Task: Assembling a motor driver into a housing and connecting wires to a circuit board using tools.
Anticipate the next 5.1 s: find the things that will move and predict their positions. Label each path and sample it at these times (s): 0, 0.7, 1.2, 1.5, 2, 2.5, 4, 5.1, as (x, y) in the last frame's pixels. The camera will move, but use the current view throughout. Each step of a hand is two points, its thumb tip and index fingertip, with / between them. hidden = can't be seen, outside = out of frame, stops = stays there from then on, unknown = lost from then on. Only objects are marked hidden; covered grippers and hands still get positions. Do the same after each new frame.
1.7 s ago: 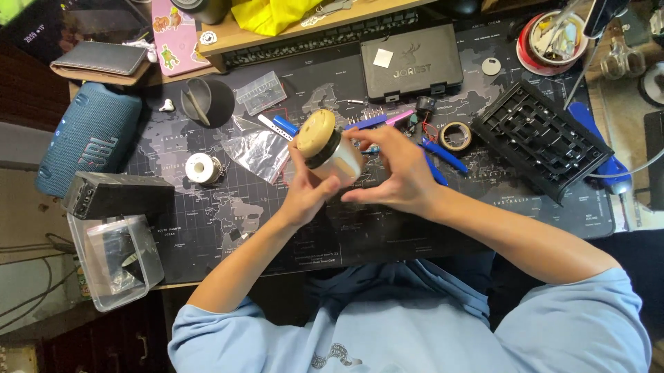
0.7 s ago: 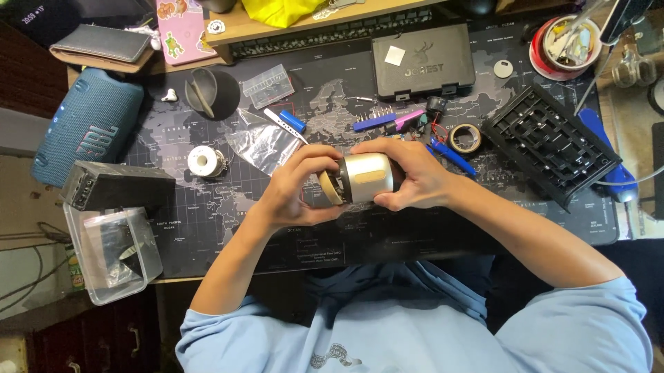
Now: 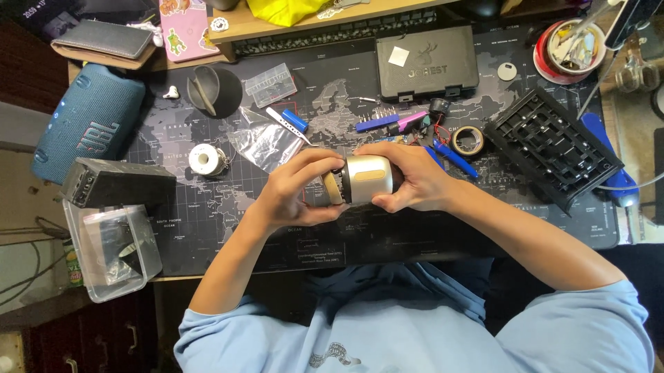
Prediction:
silver cylindrical housing with tan cap: (360, 179) (361, 176) (359, 175) (359, 177) (356, 176) (357, 173) (355, 166) (351, 165)
left hand: (346, 203)/(343, 165) (347, 195)/(346, 163) (349, 196)/(342, 162) (346, 196)/(346, 169) (345, 197)/(344, 161) (346, 192)/(340, 155) (343, 186)/(338, 136) (340, 183)/(332, 144)
right hand: (370, 200)/(358, 153) (370, 182)/(358, 153) (372, 169)/(354, 157) (373, 172)/(357, 165) (369, 169)/(357, 165) (367, 169)/(356, 166) (360, 188)/(354, 139) (362, 186)/(354, 141)

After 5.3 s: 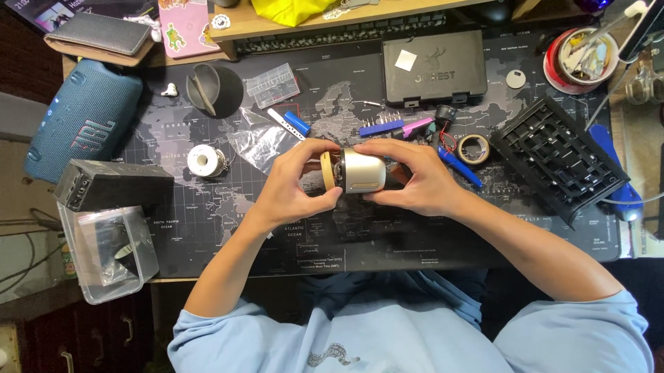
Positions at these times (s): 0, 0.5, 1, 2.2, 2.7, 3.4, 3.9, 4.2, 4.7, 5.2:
silver cylindrical housing with tan cap: (354, 171) (356, 174) (349, 168) (367, 203) stops
orange and black screwdriver: hidden hidden hidden (442, 126) (411, 145) (461, 106) (446, 98) (443, 98) (445, 95) (434, 101)
left hand: (343, 191)/(337, 149) (345, 193)/(340, 149) (353, 191)/(332, 141) (359, 205)/(371, 164) (352, 165)/(353, 168) (341, 138)/(339, 137) (367, 101)/(360, 105) (373, 100)/(366, 103) (379, 99)/(373, 104) (375, 105)/(372, 106)
right hand: (363, 196)/(358, 149) (363, 195)/(359, 151) (357, 196)/(361, 137) (443, 111)/(465, 66) (405, 145)/(423, 103) (464, 90)/(489, 59) (445, 93)/(467, 57) (437, 96)/(456, 63) (445, 90)/(468, 53) (434, 95)/(458, 56)

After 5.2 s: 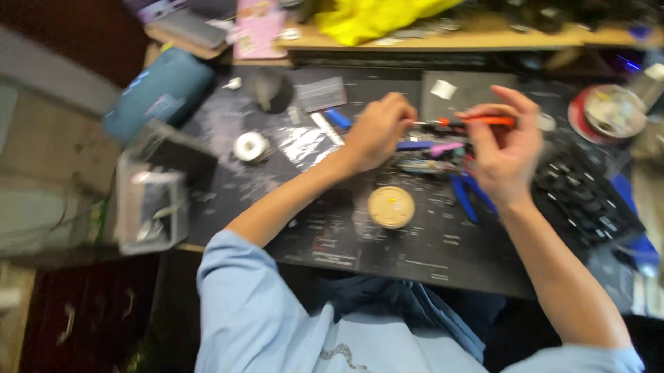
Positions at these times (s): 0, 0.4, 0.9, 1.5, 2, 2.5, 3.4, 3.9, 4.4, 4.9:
orange and black screwdriver: (469, 122) (469, 128) (466, 130) (470, 142) (461, 143) (457, 146) (453, 145) (458, 143) (455, 146) (459, 141)
clear plastic tub with parts: (151, 207) (151, 207) (151, 207) (151, 207) (151, 207) (151, 207) (151, 207) (165, 214) (274, 219) (310, 198)
small clear zip bag: (154, 199) (154, 199) (154, 199) (154, 199) (124, 186) (137, 179) hidden hidden hidden hidden
left hand: (414, 121)/(411, 122) (414, 122)/(411, 126) (413, 123)/(413, 128) (78, 163)/(88, 172) (92, 182)/(95, 177) (167, 190)/(144, 175) (174, 192)/(171, 189) (144, 229)/(127, 215) (249, 233)/(237, 213) (318, 189)/(320, 190)
right hand: (470, 117)/(497, 86) (469, 121)/(494, 94) (466, 123)/(490, 103) (468, 130)/(493, 106) (461, 132)/(482, 109) (457, 134)/(474, 111) (454, 133)/(471, 111) (457, 132)/(474, 111) (454, 135)/(470, 114) (458, 131)/(475, 109)

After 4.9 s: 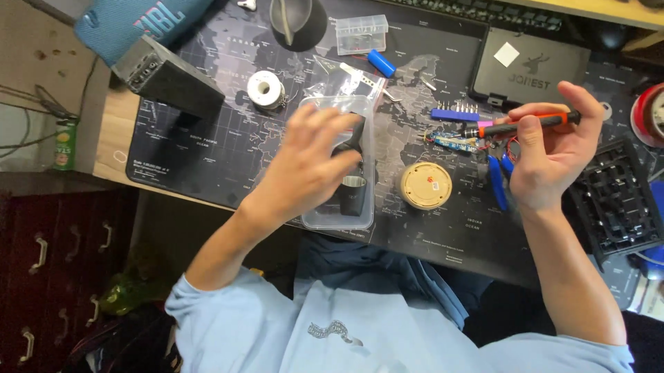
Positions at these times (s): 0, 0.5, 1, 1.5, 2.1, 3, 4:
orange and black screwdriver: (527, 124) (529, 124) (534, 131) (544, 136) (519, 163) (526, 174) (538, 176)
left hand: (347, 156)/(351, 158) (341, 150)/(338, 161) (357, 154)/(347, 155) (359, 147)/(355, 143) (427, 166)/(439, 156) (439, 196)/(453, 150) (400, 201)/(431, 188)
right hand: (529, 112)/(561, 89) (529, 113)/(561, 92) (530, 120)/(562, 95) (544, 130)/(591, 97) (506, 170)/(575, 132) (497, 184)/(577, 158) (500, 171)/(555, 138)

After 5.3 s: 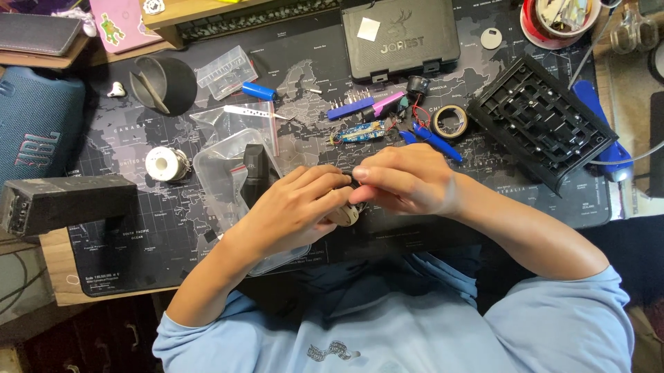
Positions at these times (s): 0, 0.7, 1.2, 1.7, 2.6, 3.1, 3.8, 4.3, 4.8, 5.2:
silver cylindrical housing with tan cap: (342, 204) (342, 206) (343, 205) (343, 206) (344, 208) (344, 201) (348, 186) (351, 157) stops
orange and black screwdriver: (359, 180) (359, 189) (360, 196) (358, 199) (358, 197) (358, 197) (368, 161) (376, 136) stops
left hand: (335, 213)/(351, 191) (338, 213)/(345, 193) (336, 210)/(352, 191) (339, 213)/(352, 193) (337, 214)/(345, 197) (337, 214)/(350, 194) (328, 200)/(354, 172) (335, 174)/(354, 147) stops
right hand: (355, 189)/(354, 172) (368, 196)/(341, 197) (374, 221)/(339, 217) (371, 218)/(337, 222) (376, 200)/(342, 205) (372, 211)/(341, 221) (374, 169)/(350, 162) (380, 134)/(359, 124) stops

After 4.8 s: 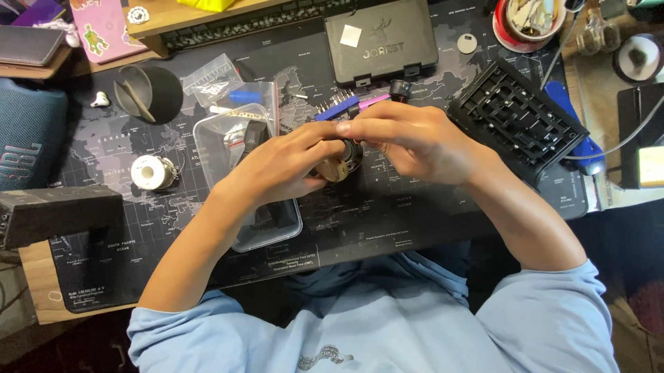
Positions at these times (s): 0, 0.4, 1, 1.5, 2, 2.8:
orange and black screwdriver: (360, 136) (360, 135) (359, 135) (362, 134) (401, 95) (369, 138)
left hand: (321, 181)/(343, 147) (321, 180)/(344, 147) (321, 181)/(345, 144) (320, 180)/(345, 144) (318, 186)/(352, 143) (433, 333)/(442, 317)
right hand: (364, 133)/(343, 126) (365, 134)/(343, 126) (366, 135)/(347, 119) (368, 131)/(347, 116) (394, 107)/(413, 44) (623, 232)/(650, 201)

